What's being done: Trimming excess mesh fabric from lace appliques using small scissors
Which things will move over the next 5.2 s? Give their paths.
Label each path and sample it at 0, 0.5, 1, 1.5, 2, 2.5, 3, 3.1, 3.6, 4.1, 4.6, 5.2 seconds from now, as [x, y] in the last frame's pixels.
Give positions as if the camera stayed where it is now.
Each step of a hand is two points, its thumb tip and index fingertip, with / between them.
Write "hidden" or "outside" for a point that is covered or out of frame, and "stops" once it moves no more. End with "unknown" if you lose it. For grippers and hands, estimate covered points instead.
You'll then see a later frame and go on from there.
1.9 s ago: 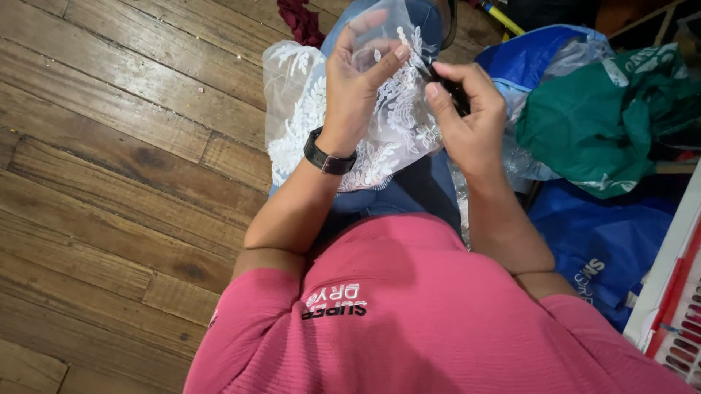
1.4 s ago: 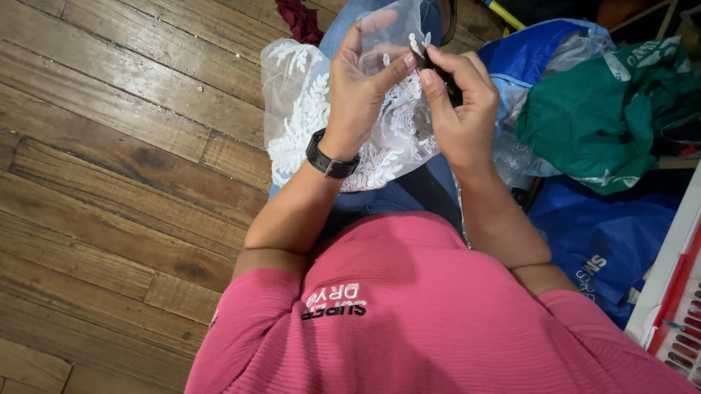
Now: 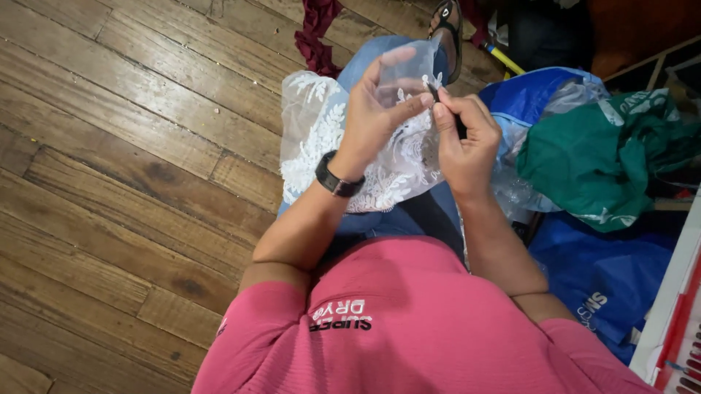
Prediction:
white embroidered lace mesh fabric: [378, 148] [371, 145] [378, 147] [380, 148] [383, 151] [384, 152] [386, 156] [387, 157] [392, 161] [395, 162] [402, 170] [382, 139]
small black thread scissors: [451, 114] [443, 115] [447, 112] [450, 114] [457, 108] [463, 109] [481, 107] [484, 106] [487, 107] [487, 104] [477, 99] [562, 50]
left hand: [432, 101]/[415, 54] [420, 91]/[404, 40] [422, 92]/[397, 44] [426, 97]/[401, 46] [434, 101]/[407, 48] [439, 109]/[405, 45] [445, 116]/[415, 47] [448, 118]/[418, 48] [454, 124]/[429, 48] [454, 125]/[431, 36] [458, 122]/[416, 24] [449, 163]/[439, 111]
right hand: [439, 106]/[435, 97] [431, 108]/[430, 100] [435, 105]/[433, 98] [438, 106]/[436, 99] [446, 105]/[443, 101] [453, 108]/[450, 100] [464, 111]/[459, 107] [468, 113]/[464, 112] [473, 120]/[468, 115] [471, 115]/[471, 126] [460, 135]/[438, 32] [515, 54]/[525, 64]

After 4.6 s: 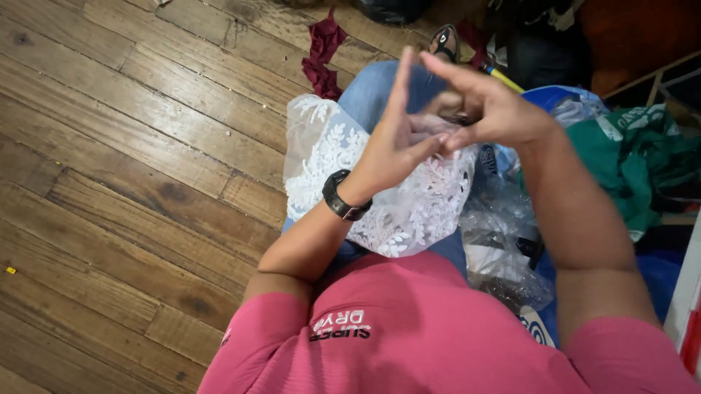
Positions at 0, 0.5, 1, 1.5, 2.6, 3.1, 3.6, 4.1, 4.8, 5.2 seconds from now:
white embroidered lace mesh fabric: [396, 184] [378, 155] [407, 155] [370, 149] [376, 136] [394, 126] [396, 119] [404, 131] [421, 139] [398, 129]
small black thread scissors: [466, 116] [539, 70] [566, 133] [491, 118] [528, 163] [561, 155] [542, 157] [576, 170] [611, 191] [510, 172]
left hand: [448, 138]/[404, 51] [442, 176]/[431, 129] [395, 135]/[411, 127] unknown
right hand: [451, 150]/[427, 57] [497, 75]/[507, 84] [517, 139]/[533, 129] [451, 120]/[462, 116] [492, 156]/[506, 146] [533, 139]/[554, 131] [518, 141]/[537, 128] [539, 158]/[562, 148] [583, 163]/[595, 163] [495, 169]/[497, 153]

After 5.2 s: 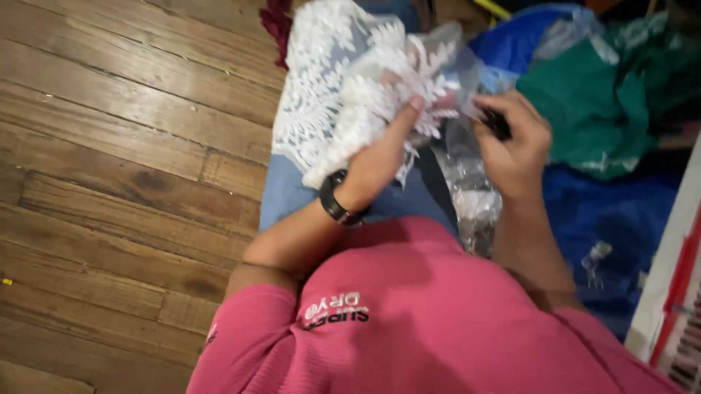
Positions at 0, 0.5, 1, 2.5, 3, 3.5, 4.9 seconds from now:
white embroidered lace mesh fabric: [361, 88] [356, 100] [354, 108] [357, 109] stops
small black thread scissors: [494, 121] [485, 150] [461, 132] [474, 136] stops
left hand: [421, 100]/[433, 105] [418, 139]/[436, 107] [414, 150]/[432, 118] [417, 150]/[438, 126] [435, 136]/[441, 130] [437, 139]/[442, 135] [440, 144]/[446, 140]
right hand: [477, 119]/[478, 102] [477, 159]/[481, 128] [469, 134]/[457, 123] [470, 134]/[460, 127] [465, 135]/[466, 139] [462, 138]/[464, 140] [457, 141]/[460, 142]

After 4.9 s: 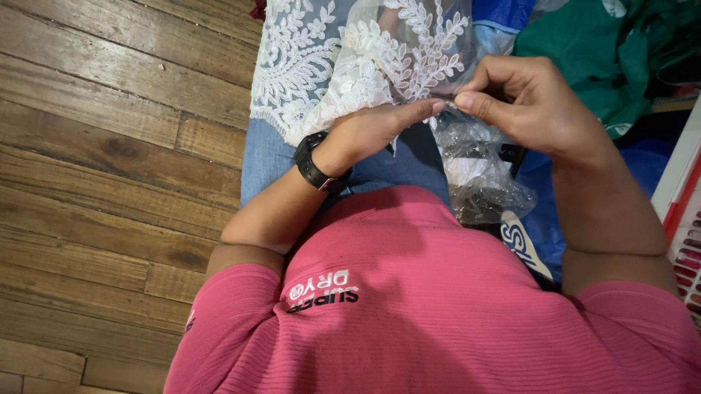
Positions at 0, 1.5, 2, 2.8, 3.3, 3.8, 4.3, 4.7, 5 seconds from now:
white embroidered lace mesh fabric: [348, 66] [348, 63] [350, 62] [348, 62] [336, 44] [349, 35] [370, 43] [402, 87] [406, 82]
small black thread scissors: [476, 98] [474, 103] [473, 103] [475, 91] [527, 91] [480, 68] [521, 57] [548, 68] [561, 73]
left hand: [439, 104]/[444, 100] [395, 117]/[431, 86] [398, 120]/[434, 87] [432, 100]/[433, 83] [387, 105]/[415, 66] [434, 79]/[407, 111] [462, 110]/[434, 109] [439, 38]/outside outside
right hand: [457, 101]/[461, 102] [459, 98]/[469, 101] [459, 95]/[463, 98] [462, 90]/[473, 100] [498, 101]/[498, 69] [446, 69]/[450, 72] [477, 52]/[493, 50] [497, 71]/[519, 27] [500, 79]/[523, 26]

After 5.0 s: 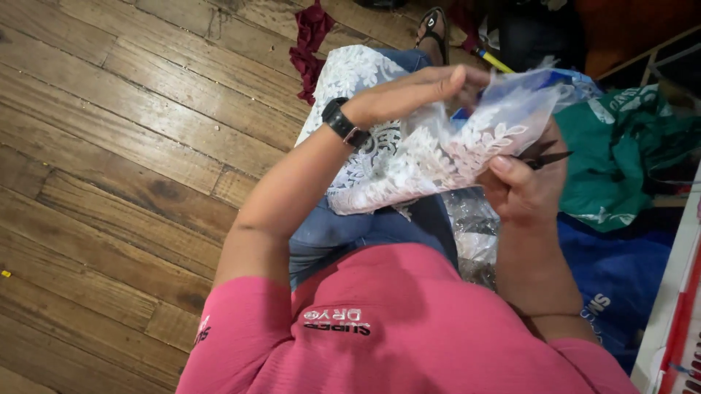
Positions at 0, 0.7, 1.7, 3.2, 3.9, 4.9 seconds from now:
white embroidered lace mesh fabric: [422, 153] [427, 144] [406, 140] [390, 133] stops
small black thread scissors: [539, 156] [537, 165] [514, 102] [488, 133] [482, 142] [488, 149]
left hand: [461, 81]/[495, 87] [484, 125]/[508, 88] [464, 129]/[464, 104] [460, 118]/[461, 115] [454, 112]/[455, 107] [454, 119]/[455, 116]
right hand: [493, 157]/[509, 123] [499, 158]/[525, 152] [480, 94]/[494, 90] [474, 130]/[483, 113] [466, 133]/[475, 123] [475, 131]/[476, 130]

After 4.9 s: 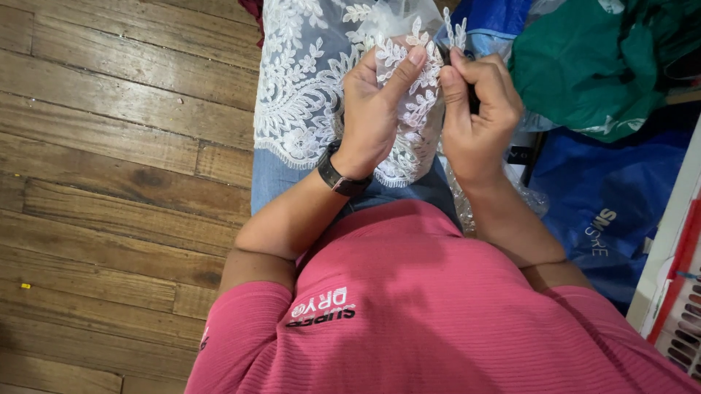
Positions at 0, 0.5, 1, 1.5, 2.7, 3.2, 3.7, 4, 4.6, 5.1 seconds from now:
small black thread scissors: [467, 88] [483, 82] [487, 78] [496, 73] [466, 77] [464, 79] [452, 73] [453, 74] [472, 78] [490, 62]
left hand: [419, 56]/[421, 51] [427, 60]/[425, 43] [430, 63]/[431, 42] [436, 65]/[441, 42] [430, 56]/[421, 14] [430, 57]/[420, 16] [425, 61]/[412, 21] [426, 62]/[413, 23] [435, 62]/[420, 14] [443, 66]/outside
right hand: [447, 68]/[449, 65] [461, 67]/[461, 64] [464, 68]/[468, 69] [470, 66]/[471, 60] [450, 67]/[451, 69] [448, 67]/[451, 74] [440, 68]/[443, 73] [441, 68]/[443, 72] [454, 65]/[456, 72] [466, 63]/[472, 61]

